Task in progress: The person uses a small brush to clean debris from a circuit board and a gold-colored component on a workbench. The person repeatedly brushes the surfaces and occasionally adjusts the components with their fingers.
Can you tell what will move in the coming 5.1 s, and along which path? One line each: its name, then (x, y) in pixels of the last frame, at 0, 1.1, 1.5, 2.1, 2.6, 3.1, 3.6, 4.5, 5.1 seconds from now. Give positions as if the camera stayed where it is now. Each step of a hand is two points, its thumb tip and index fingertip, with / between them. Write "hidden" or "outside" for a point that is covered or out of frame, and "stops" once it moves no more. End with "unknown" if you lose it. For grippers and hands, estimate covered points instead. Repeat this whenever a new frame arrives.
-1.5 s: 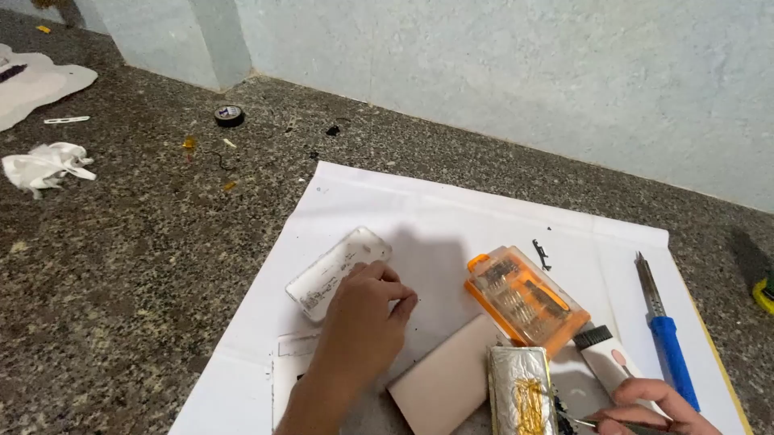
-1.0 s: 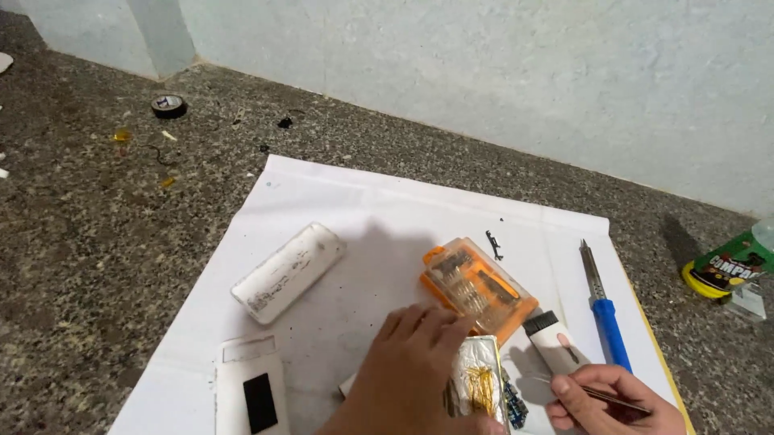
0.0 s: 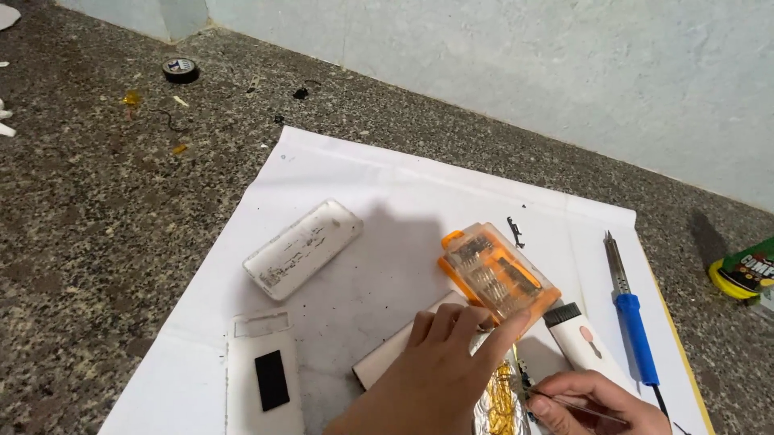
metal tweezers: (578, 408) hidden hidden (569, 423) (572, 415) (568, 415) (566, 411) (568, 410) (560, 408)
silver foil battery with gold tape and attached circuit board: (498, 394) (500, 395) (499, 396) (495, 383) (494, 375) stops
left hand: (518, 397)/(525, 309) (515, 415)/(522, 316) (520, 401)/(528, 305) (519, 424)/(502, 306) (515, 430)/(486, 309) (519, 429)/(486, 313) (511, 423)/(487, 314) outside/(486, 314) outside/(488, 314)

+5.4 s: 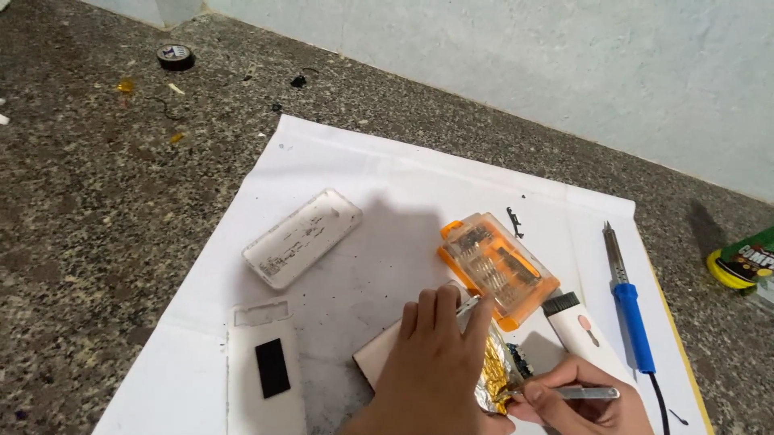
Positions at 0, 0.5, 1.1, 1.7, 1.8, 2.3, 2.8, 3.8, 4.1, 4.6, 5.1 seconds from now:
metal tweezers: (562, 393) (563, 400) (566, 397) (560, 398) (562, 396) (563, 397) (562, 404) (559, 399) (568, 396) (561, 400) (562, 412)
left hand: (508, 427)/(486, 300) (511, 433)/(485, 298) outside/(484, 299) (508, 428)/(484, 300) (505, 431)/(484, 301) (506, 432)/(485, 300) (519, 431)/(485, 300) (526, 414)/(485, 299) (506, 405)/(484, 299) (511, 412)/(484, 296) (519, 415)/(484, 300)
right hand: (525, 387)/(526, 388) (520, 385)/(524, 393) (525, 383)/(524, 391) (520, 389)/(518, 394) (522, 387)/(521, 393) (518, 387)/(523, 395) (516, 391)/(519, 403) (516, 388)/(518, 392) (528, 388)/(527, 390) (516, 392)/(519, 395) (512, 404)/(520, 407)

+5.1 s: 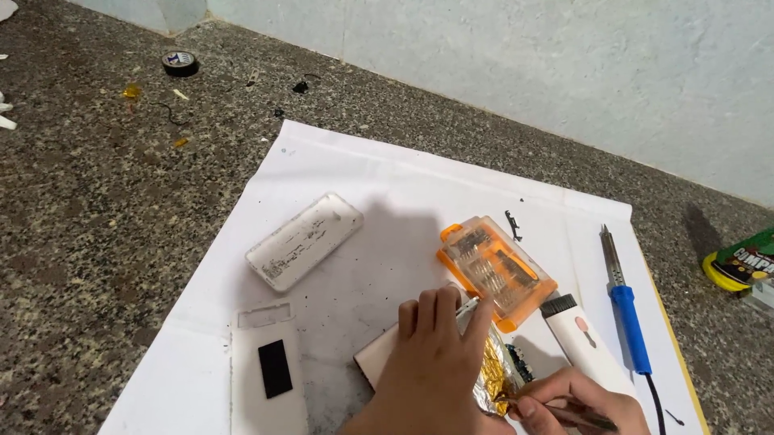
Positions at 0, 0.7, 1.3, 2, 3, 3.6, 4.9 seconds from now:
metal tweezers: (561, 413) (561, 410) (576, 410) (561, 415) (569, 413) (554, 419) (582, 410)
left hand: (518, 416)/(484, 302) (518, 426)/(484, 302) (489, 402)/(482, 305) (507, 410)/(484, 301) (493, 397)/(483, 300) (512, 421)/(483, 303) (489, 403)/(492, 302)
right hand: (512, 406)/(520, 409) (517, 397)/(518, 403) (531, 396)/(533, 404) (515, 407)/(520, 406) (522, 407)/(526, 409) (514, 417)/(522, 416) (536, 399)/(539, 400)

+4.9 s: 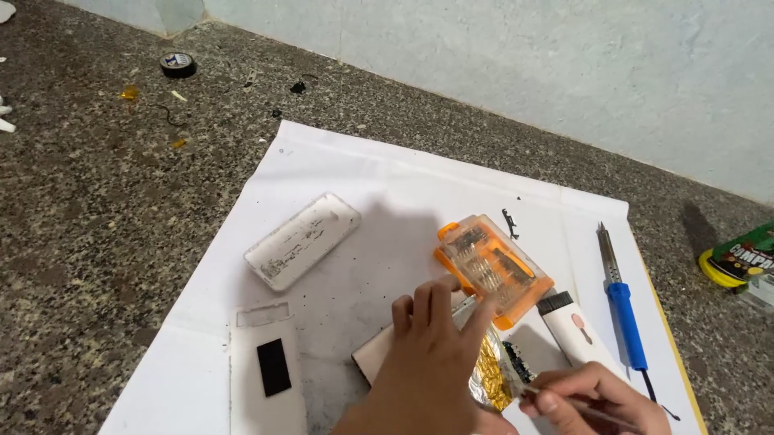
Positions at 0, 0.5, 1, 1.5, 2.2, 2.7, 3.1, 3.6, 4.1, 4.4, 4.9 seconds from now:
metal tweezers: (580, 407) (598, 388) (594, 383) (592, 377) (612, 374) (599, 377) (595, 379) (568, 402) (554, 402) stops
left hand: (489, 400)/(490, 301) (532, 389)/(524, 373) (517, 361)/(522, 366) (517, 348)/(520, 355) (509, 338)/(502, 332) (520, 353)/(522, 345) (513, 349)/(508, 351) (443, 269)/(441, 273) (481, 336)/(457, 300) stops
right hand: (535, 396)/(538, 397) (570, 374)/(565, 381) (563, 369)/(558, 375) (563, 360)/(558, 363) (590, 347)/(581, 364) (575, 354)/(568, 363) (573, 361)/(568, 364) (524, 398)/(526, 397) (509, 399)/(514, 401) (508, 410)/(512, 401) (504, 406)/(509, 410)

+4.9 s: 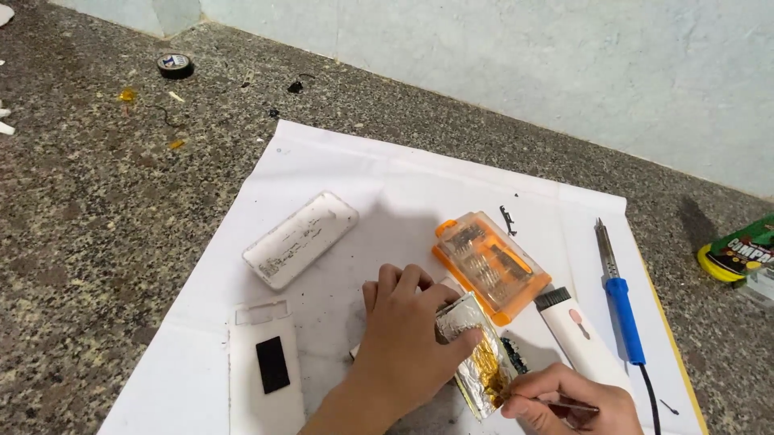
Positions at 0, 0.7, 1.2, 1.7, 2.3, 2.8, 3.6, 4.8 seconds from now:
metal tweezers: (549, 402) (571, 402) (590, 390) (605, 395) (551, 401) (549, 399) (577, 392) (574, 397)
left hand: (480, 333)/(457, 300) (482, 334)/(458, 302) (508, 366)/(509, 366) (497, 351)/(490, 349) (395, 273)/(395, 265) (430, 289)/(425, 272) (494, 359)/(495, 357) (470, 340)/(467, 330)
right hand: (504, 402)/(509, 406) (522, 400)/(526, 406) (557, 395)/(561, 378) (567, 400)/(575, 392) (509, 407)/(515, 395) (509, 401)/(512, 401) (536, 393)/(537, 381) (544, 399)/(544, 389)

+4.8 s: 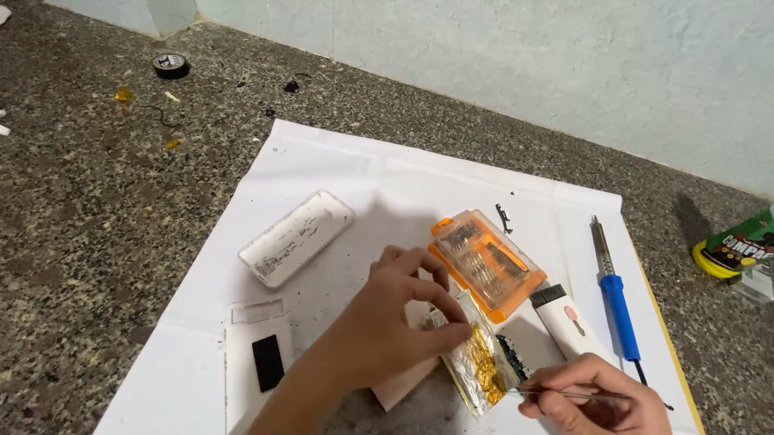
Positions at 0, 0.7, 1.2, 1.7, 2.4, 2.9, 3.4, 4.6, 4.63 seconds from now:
metal tweezers: (571, 395) (575, 396) (577, 393) (578, 393) (563, 406) (559, 407) (558, 407) (565, 409) (566, 409)
left hand: (467, 339)/(464, 329) (501, 385)/(502, 387) (503, 375)/(504, 376) (466, 339)/(463, 330) (386, 276)/(382, 272) (479, 359)/(464, 307) (480, 373)/(477, 314) stops
right hand: (541, 397)/(541, 387) (548, 402)/(554, 387) (550, 397)/(557, 385) (539, 394)/(542, 386) (529, 416)/(528, 400) (529, 416)/(530, 404) (528, 409)/(523, 405) (532, 420)/(533, 413) (533, 420)/(533, 413)

